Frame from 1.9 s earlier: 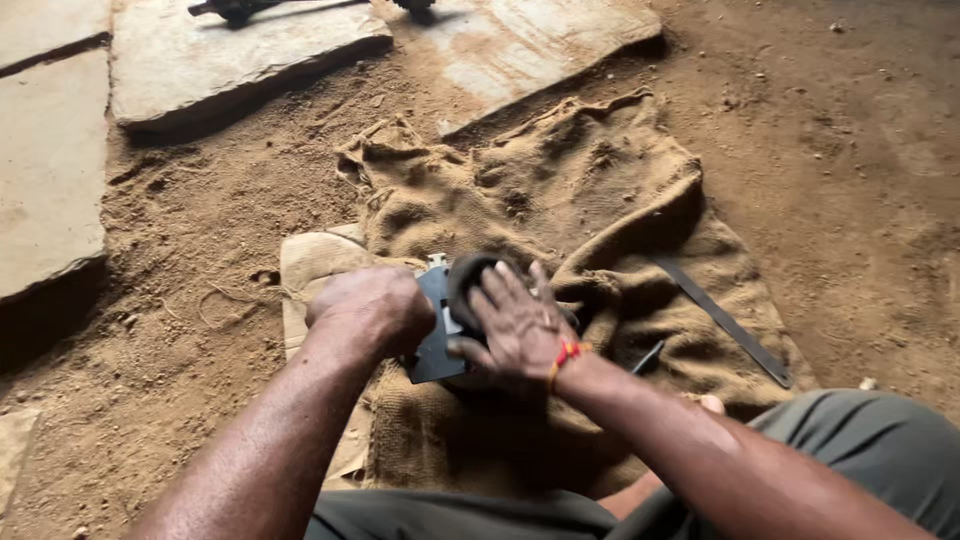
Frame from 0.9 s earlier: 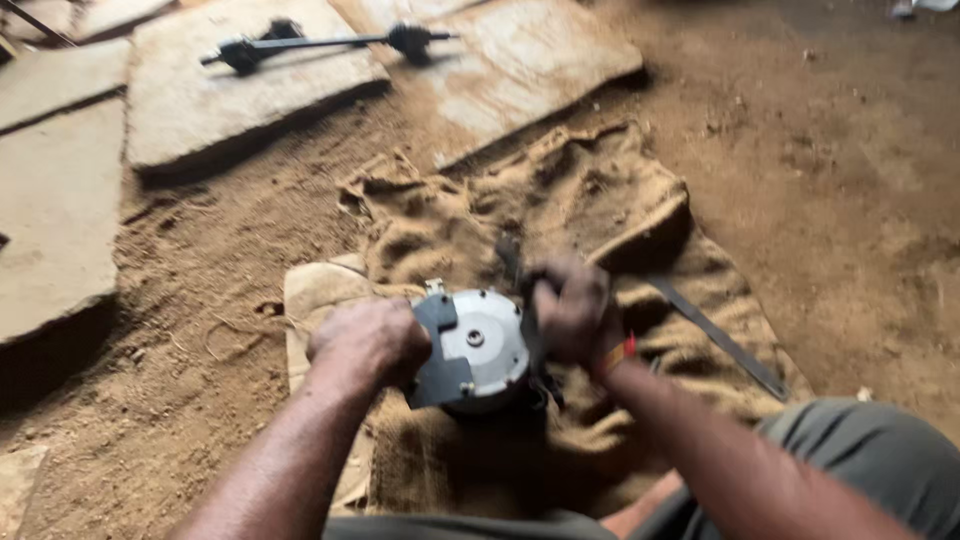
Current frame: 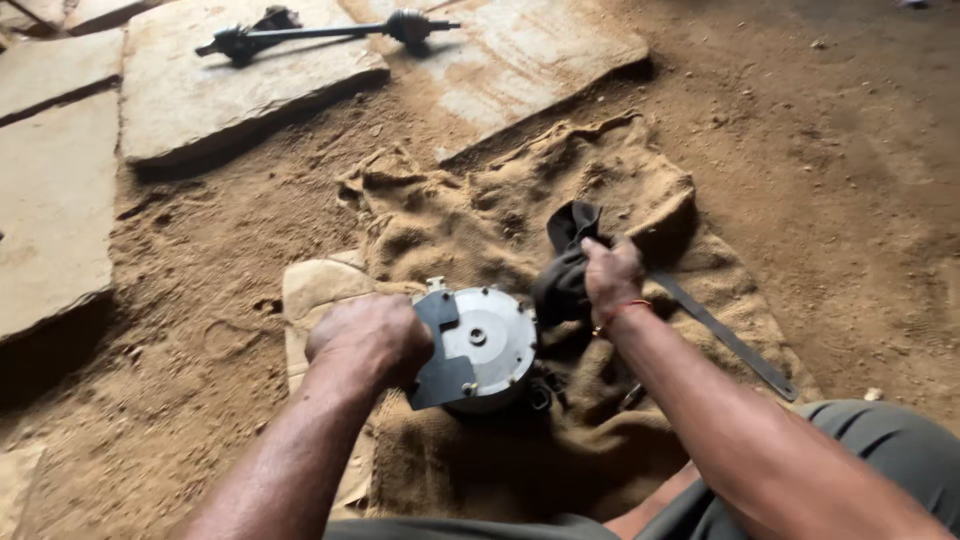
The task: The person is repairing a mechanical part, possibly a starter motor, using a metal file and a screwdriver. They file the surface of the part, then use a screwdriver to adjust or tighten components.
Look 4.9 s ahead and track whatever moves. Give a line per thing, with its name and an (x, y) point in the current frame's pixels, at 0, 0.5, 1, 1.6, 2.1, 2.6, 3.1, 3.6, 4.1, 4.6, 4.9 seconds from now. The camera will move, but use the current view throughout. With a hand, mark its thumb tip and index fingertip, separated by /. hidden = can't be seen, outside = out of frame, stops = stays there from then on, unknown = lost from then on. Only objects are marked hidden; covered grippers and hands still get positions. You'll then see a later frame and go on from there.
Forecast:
dark cloth rag: (567, 267) (525, 315) (585, 308) (506, 328) (455, 381) (479, 359) (436, 378) (391, 418) (401, 443) (441, 326) (420, 374)
round metal motor with dark bracket: (474, 349) (476, 348) (480, 346) (476, 352) (479, 348) (448, 355) (477, 342) (478, 348) (480, 347) (478, 341) (483, 349)
left hand: (405, 333)/(394, 346) (402, 330)/(394, 342) (405, 326)/(388, 357) (407, 319)/(391, 354) (412, 329)/(394, 355) (414, 326)/(393, 344) (429, 336)/(392, 345) (414, 332)/(405, 340) (416, 335)/(402, 338) (396, 286)/(377, 258) (393, 285)/(372, 253)
right hand: (584, 238)/(583, 236) (507, 319)/(518, 314) (597, 280)/(592, 288) (524, 340)/(530, 313) (486, 370)/(491, 331) (504, 327)/(500, 294) (466, 366)/(453, 346) (401, 411)/(402, 383) (420, 418)/(410, 384) (470, 315)/(466, 285) (428, 344)/(409, 331)

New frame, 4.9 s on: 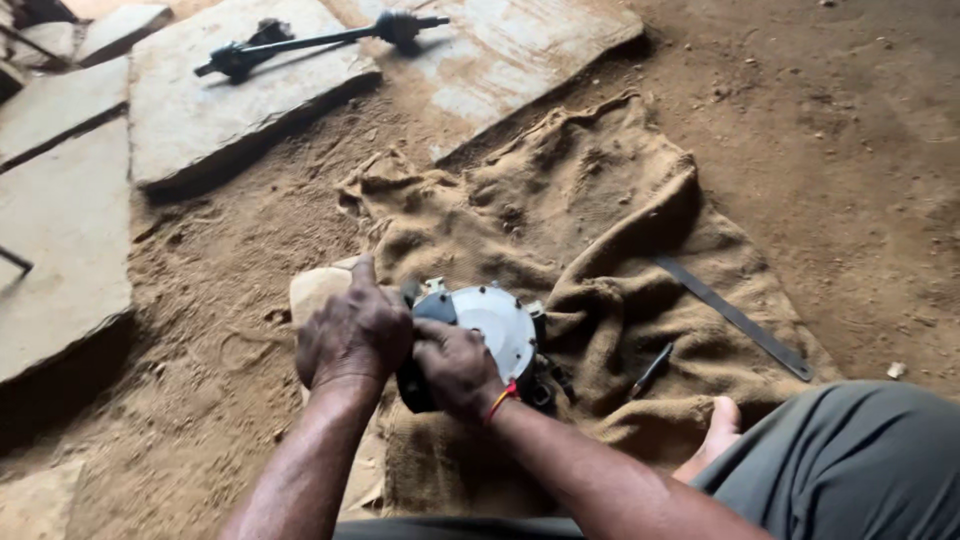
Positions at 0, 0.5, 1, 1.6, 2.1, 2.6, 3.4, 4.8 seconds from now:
dark cloth rag: (418, 375) (419, 257) (494, 352) (541, 345) (536, 341) (546, 339) (540, 347) (504, 321)
round metal motor with dark bracket: (480, 345) (469, 356) (458, 351) (462, 351) stops
left hand: (384, 288)/(362, 258) (386, 288)/(374, 271) (388, 313)/(377, 328) (384, 340)/(378, 352) (378, 321)/(374, 337) (385, 319)/(378, 338) (418, 394)/(376, 332) (401, 371)/(393, 353)
right hand: (424, 344)/(405, 332) (431, 256)/(416, 266) (545, 364)/(536, 360) (565, 354)/(540, 352) (556, 392)/(500, 361) (559, 401)/(506, 361) (561, 405)/(505, 369) (552, 328)/(538, 326)

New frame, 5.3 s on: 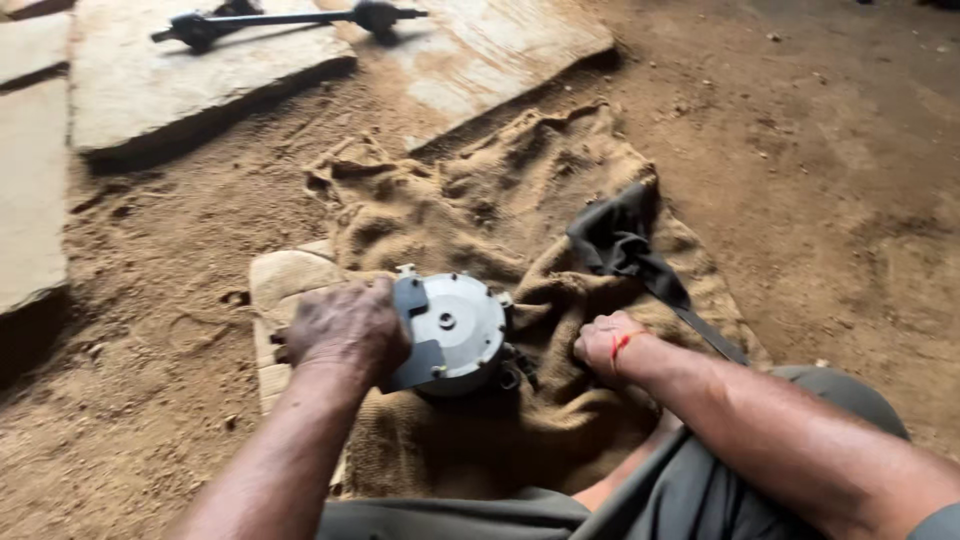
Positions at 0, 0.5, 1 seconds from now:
left hand: (373, 310)/(376, 306) (381, 312)/(387, 294) (384, 313)/(381, 325)
right hand: (605, 366)/(598, 364) (615, 323)/(604, 323) (584, 301)/(590, 300)

